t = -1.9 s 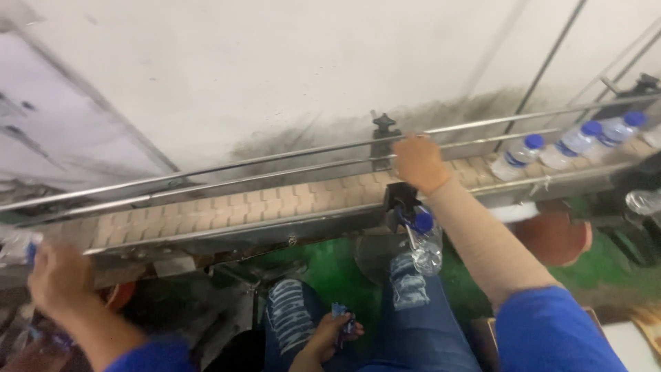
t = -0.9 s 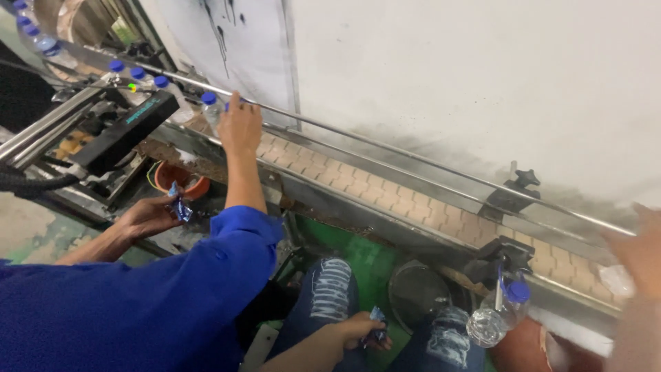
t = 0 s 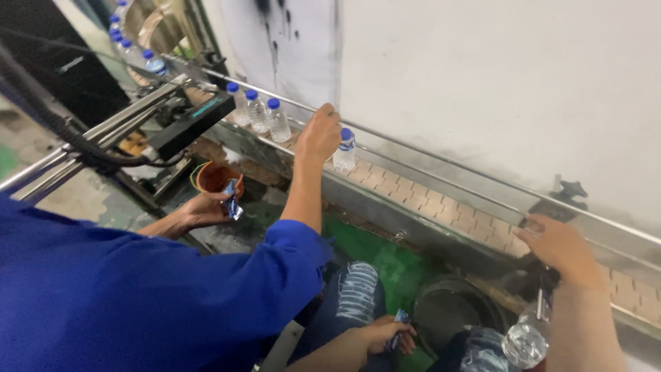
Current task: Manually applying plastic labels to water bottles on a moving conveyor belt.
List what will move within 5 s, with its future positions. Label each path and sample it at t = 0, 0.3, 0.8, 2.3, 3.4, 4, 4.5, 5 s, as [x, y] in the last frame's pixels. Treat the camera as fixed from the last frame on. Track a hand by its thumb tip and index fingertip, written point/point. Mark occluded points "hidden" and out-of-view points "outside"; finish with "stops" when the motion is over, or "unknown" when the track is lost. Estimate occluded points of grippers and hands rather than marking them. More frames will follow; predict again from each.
bunch of blue plastic labels: [399, 329] [398, 330] [399, 326] [410, 326] [409, 330] [404, 325] [408, 328] [412, 325]
clear water bottle with blue cap: [528, 229] [547, 237] [550, 242] [599, 248] outside outside outside hidden
left hand: [410, 326]/[415, 337] [410, 327]/[414, 338] [405, 320]/[411, 327] [364, 165]/[364, 168] [345, 159]/[349, 158] [313, 150]/[311, 137] [324, 141]/[326, 139] [334, 150]/[340, 149]
right hand: [515, 226]/[525, 216] [521, 229]/[532, 219] [522, 231]/[531, 221] [544, 240]/[552, 230] [568, 222]/[584, 207] [595, 271]/[631, 271] [589, 258]/[610, 263] [634, 297]/[660, 287]

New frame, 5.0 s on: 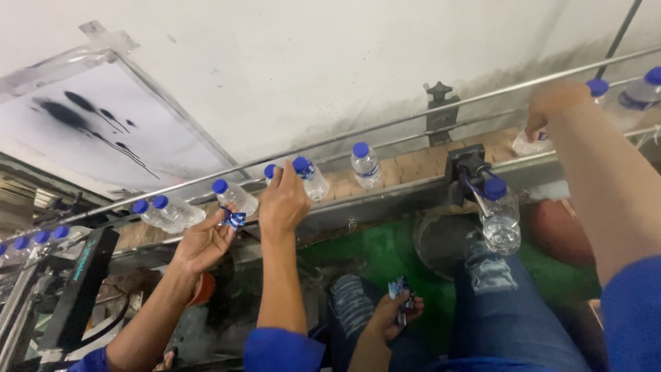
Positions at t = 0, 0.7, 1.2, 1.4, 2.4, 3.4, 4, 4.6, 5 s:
bunch of blue plastic labels: [401, 299] [399, 298] [401, 294] [401, 295] [400, 295] [397, 295] [386, 291] [389, 293] [393, 289]
blue plastic sleeve label: hidden hidden hidden hidden hidden hidden [400, 283] [598, 71] [624, 107]
left hand: [223, 210]/[228, 204] [238, 198]/[241, 198] [241, 207]/[240, 202] [238, 205]/[238, 200] [212, 211]/[211, 208] [226, 208]/[225, 203] [236, 207]/[237, 206] [228, 218]/[229, 216] [367, 196]/[370, 194]
right hand: [530, 142]/[540, 119] [368, 156]/[362, 132] [419, 153]/[419, 144] [402, 154]/[410, 130] [436, 113]/[428, 110] [395, 204]/[400, 197] [394, 284]/[398, 285] [563, 91]/[580, 82] [583, 122]/[602, 103]

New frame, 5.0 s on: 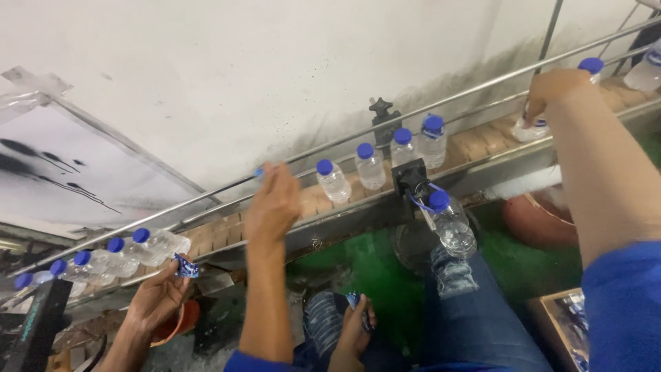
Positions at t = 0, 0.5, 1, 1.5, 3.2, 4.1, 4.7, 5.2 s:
bunch of blue plastic labels: [359, 310] [362, 313] [362, 316] [367, 312] [346, 315] [357, 313] [349, 322] [351, 320]
blue plastic sleeve label: [537, 122] [646, 83] [646, 83] hidden hidden hidden hidden hidden
blue plastic sleeve label: hidden hidden hidden hidden hidden [445, 119] [499, 137] hidden
left hand: [326, 218]/[329, 215] [367, 296]/[371, 303] [363, 306]/[372, 302] [372, 303]/[376, 302] [198, 230]/[199, 218] [183, 250]/[187, 244] [196, 253]/[202, 233] [203, 246]/[206, 230]
right hand: [522, 125]/[538, 105] [480, 118]/[473, 101] [526, 126]/[537, 110] [471, 164]/[477, 142] [345, 306]/[346, 287] [447, 129]/[449, 121] [465, 141]/[460, 106] [487, 132]/[486, 100]

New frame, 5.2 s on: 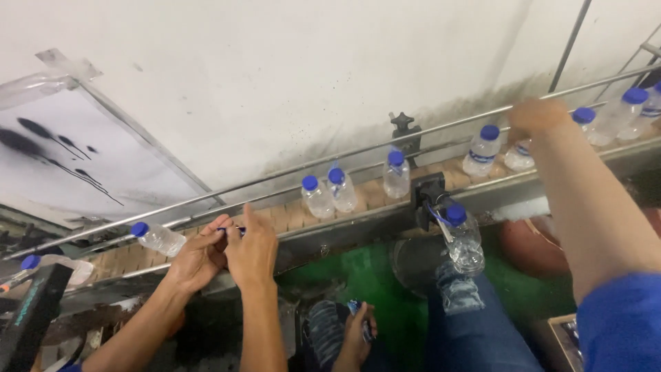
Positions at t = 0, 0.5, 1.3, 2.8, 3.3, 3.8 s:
left hand: [221, 232]/[224, 217] [293, 208]/[299, 195] [361, 301]/[363, 304] [359, 312]/[368, 304] [374, 311]/[378, 310] [375, 310]/[377, 307]
right hand: [505, 147]/[504, 118] [441, 162]/[440, 147] [457, 141]/[459, 127] [547, 137]/[570, 108] [373, 327]/[374, 301] [380, 315]/[382, 313]

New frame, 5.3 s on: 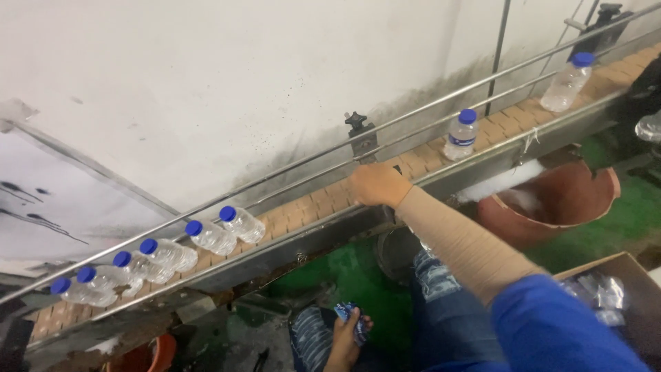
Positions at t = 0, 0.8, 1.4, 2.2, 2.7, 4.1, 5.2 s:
bunch of blue plastic labels: [352, 321] [329, 314] [341, 311] [329, 294] [343, 307] [359, 316] [430, 274]
blue plastic sleeve label: hidden [314, 310] [307, 187] hidden hidden outside outside
blue plastic sleeve label: hidden hidden hidden [323, 286] [361, 153] [614, 57] [614, 57]
left hand: [358, 308]/[358, 307] [331, 303]/[332, 299] [335, 297]/[342, 280] [335, 278]/[336, 285] [350, 289]/[351, 288] [361, 303]/[359, 292] [445, 267]/[437, 269]
right hand: [355, 200]/[366, 193] [330, 310]/[335, 309] [315, 184]/[304, 172] [338, 295]/[348, 292] [359, 162]/[361, 156] [487, 194]/[490, 186] [459, 268]/[461, 264]

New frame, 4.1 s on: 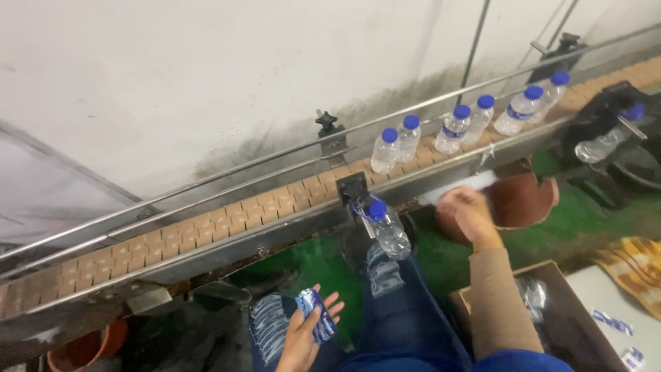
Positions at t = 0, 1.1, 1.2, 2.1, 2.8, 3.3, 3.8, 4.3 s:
bunch of blue plastic labels: [316, 314] [385, 277] [386, 275] [315, 322] [313, 323] [284, 312] [265, 303] [274, 311]
clear water bottle with blue cap: [385, 151] [385, 151] [385, 151] [470, 115] [278, 191] [284, 204] [309, 197] [309, 197]
blue plastic sleeve label: hidden [415, 265] [417, 262] [476, 100] [267, 185] [277, 205] [308, 200] [308, 200]
blue plastic sleeve label: hidden hidden hidden hidden hidden hidden [264, 293] [242, 177]
left hand: [319, 303]/[318, 290] [400, 271]/[392, 274] [398, 267]/[393, 267] [325, 314]/[330, 322] [315, 316]/[321, 310] [291, 305]/[295, 301] [263, 287]/[268, 284] [267, 303]/[280, 283]
right hand: [444, 205]/[447, 197] [412, 274]/[414, 271] [420, 268]/[421, 268] [468, 106]/[478, 94] [269, 192]/[271, 170] [281, 218]/[283, 194] [256, 303]/[254, 300] [238, 189]/[255, 192]

